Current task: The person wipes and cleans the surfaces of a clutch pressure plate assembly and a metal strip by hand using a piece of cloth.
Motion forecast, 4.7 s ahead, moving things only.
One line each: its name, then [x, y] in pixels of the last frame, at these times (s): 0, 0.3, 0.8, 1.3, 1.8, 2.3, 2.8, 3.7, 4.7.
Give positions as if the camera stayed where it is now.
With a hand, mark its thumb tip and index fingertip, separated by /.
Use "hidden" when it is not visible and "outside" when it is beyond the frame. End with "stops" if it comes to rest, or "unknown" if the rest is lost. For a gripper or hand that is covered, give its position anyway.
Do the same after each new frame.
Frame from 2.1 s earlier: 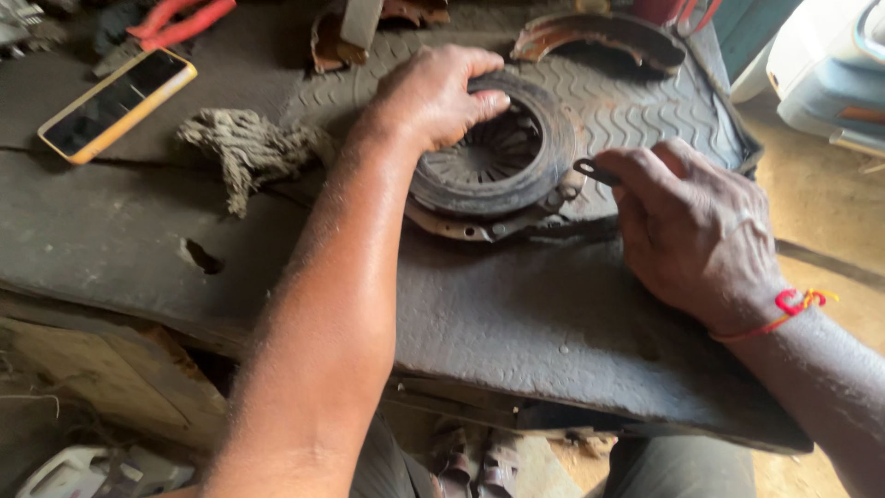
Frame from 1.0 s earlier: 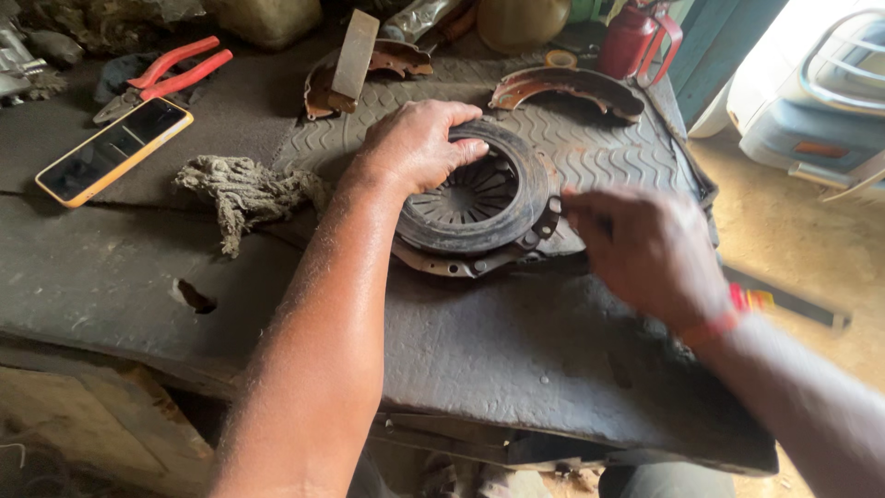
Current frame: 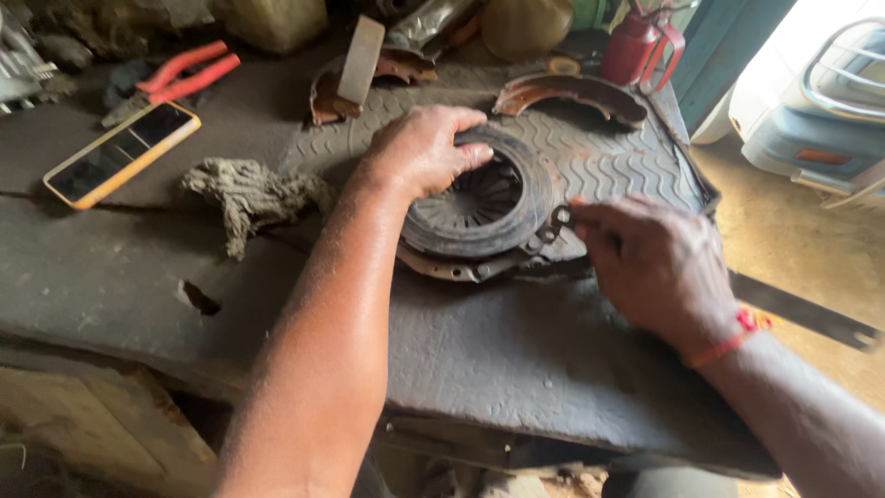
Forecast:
long flat metal strip: [737, 286] [731, 271] [733, 266] [733, 261] [734, 258] [734, 258] [732, 259] [714, 203] [743, 199]
right hand: [579, 217]/[573, 204] [577, 228]/[571, 216] [573, 224]/[567, 211] [574, 217]/[567, 205] [576, 216]/[569, 206] [579, 222]/[569, 210] [562, 245]/[555, 236] [581, 228]/[558, 222] [586, 204]/[583, 194]

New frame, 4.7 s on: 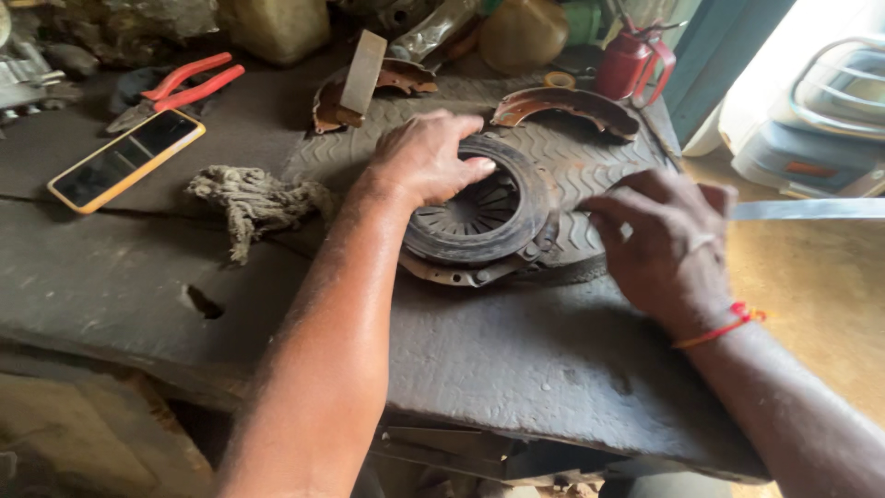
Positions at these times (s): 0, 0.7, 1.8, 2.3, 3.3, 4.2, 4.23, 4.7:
round clutch pressure plate: [470, 208] [451, 201] [469, 200] stops
long flat metal strip: [737, 212] [743, 215] [731, 218] [739, 211] hidden [732, 183] [733, 178] [726, 219]
left hand: [492, 167]/[475, 119] [530, 289]/[531, 211] [446, 151]/[430, 163] [426, 146]/[420, 149] [422, 148]/[414, 148] [416, 142]/[409, 136] stops
right hand: [585, 214]/[583, 205] [586, 224]/[584, 205] [574, 239]/[575, 229] [578, 228]/[576, 221] [609, 194]/[610, 195] [582, 180]/[579, 180] [584, 181]/[580, 179] [594, 173]/[593, 154]

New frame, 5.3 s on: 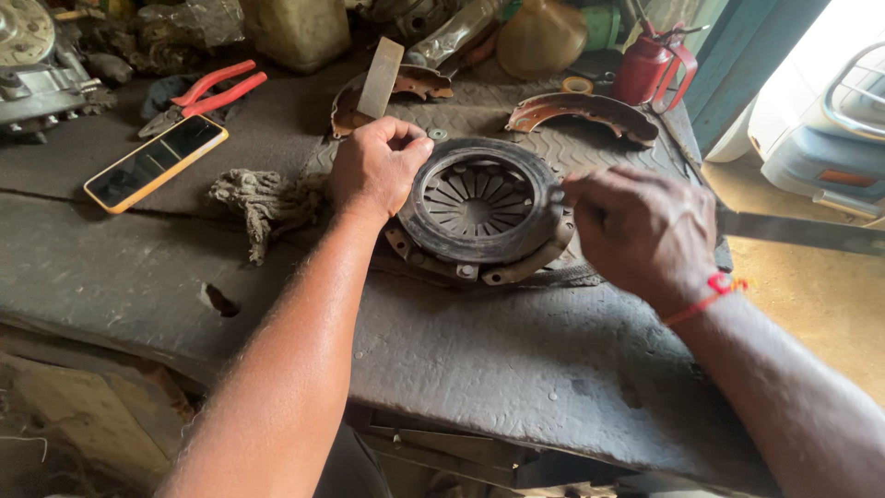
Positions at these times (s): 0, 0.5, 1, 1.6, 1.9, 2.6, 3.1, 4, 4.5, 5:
long flat metal strip: [733, 224] [720, 231] [706, 235] [661, 221] [656, 218] [634, 206] [619, 192] [614, 212] [606, 210] [603, 213]
right hand: [580, 197]/[568, 196] [573, 205]/[559, 198] [558, 215]/[543, 215] [525, 226]/[515, 217] [500, 250]/[491, 238] [507, 256]/[494, 251] [489, 251]/[482, 243] [495, 257]/[481, 249] [492, 261]/[476, 253] [492, 264]/[476, 254]

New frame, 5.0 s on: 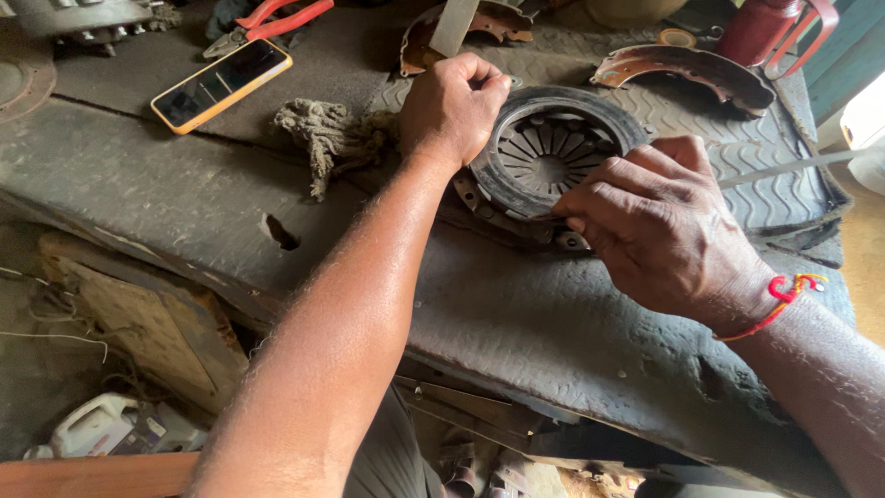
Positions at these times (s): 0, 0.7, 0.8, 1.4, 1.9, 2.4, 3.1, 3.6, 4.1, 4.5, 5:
long flat metal strip: [736, 180] [872, 184] outside [867, 196] [848, 201] outside [879, 208] [813, 197] [854, 268] [846, 288] [840, 288]
right hand: [579, 225]/[564, 212] [715, 123]/[712, 106] [716, 122]/[720, 96] [677, 148]/[664, 146] [656, 163]/[643, 166] [679, 155]/[660, 148] [652, 168]/[643, 158] [605, 198]/[608, 214] [633, 237]/[634, 203] [608, 272]/[600, 248] [595, 267]/[586, 249]

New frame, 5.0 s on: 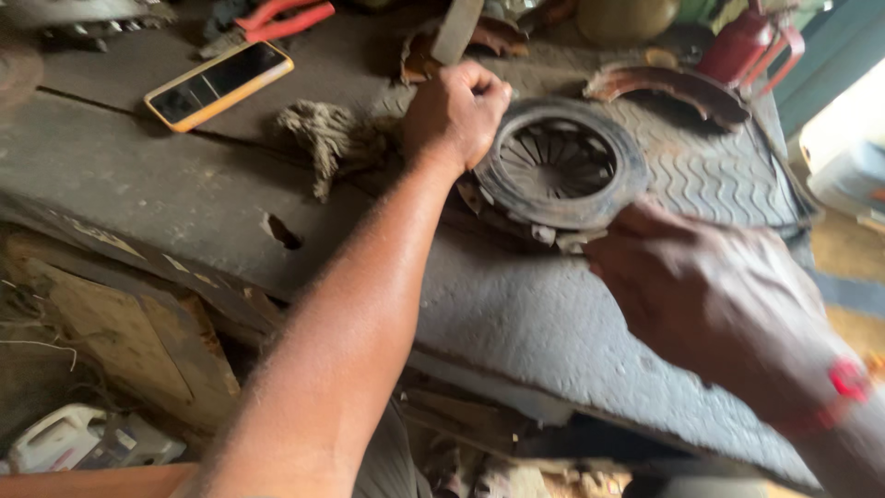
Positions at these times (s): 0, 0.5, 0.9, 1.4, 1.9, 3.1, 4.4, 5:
long flat metal strip: [821, 288] [831, 288] [826, 313] [859, 336] [845, 347] [824, 336] [863, 349] [884, 335]
right hand: [595, 270]/[585, 252] [590, 270]/[586, 262] [600, 297]/[594, 276] [632, 264]/[624, 249] [634, 271]/[629, 257] [614, 260]/[604, 251] [663, 252]/[649, 240] [678, 247]/[673, 235]

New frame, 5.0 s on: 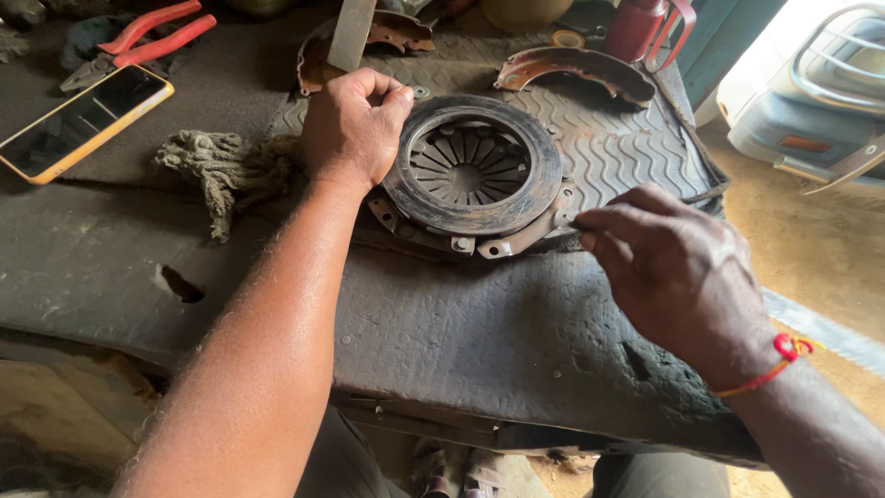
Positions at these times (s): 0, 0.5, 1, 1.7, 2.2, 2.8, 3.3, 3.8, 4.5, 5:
long flat metal strip: [774, 306] [776, 279] [773, 280] [752, 285] [752, 283] [731, 124] [653, 124] [652, 124] [652, 127] [643, 127]
dirty grey cloth rag: [228, 167] [228, 167] [228, 167] [228, 167] [228, 167] [228, 167] [224, 165] [277, 98] [349, 122] [414, 105]
left hand: [409, 89]/[402, 97] [411, 92]/[400, 98] [406, 92]/[399, 99] [409, 92]/[400, 102] [408, 91]/[400, 99] [410, 88]/[400, 97] [340, 46]/[348, 54] [282, 62]/[280, 45] [503, 97]/[495, 95] [564, 185]/[557, 179]
right hand: [586, 241]/[582, 228] [583, 222]/[577, 213] [586, 226]/[581, 216] [567, 243]/[559, 228] [570, 247]/[545, 236] [562, 72]/[557, 55] [563, 74]/[559, 57] [564, 71]/[560, 59] [557, 83]/[553, 68] [554, 84]/[553, 70]

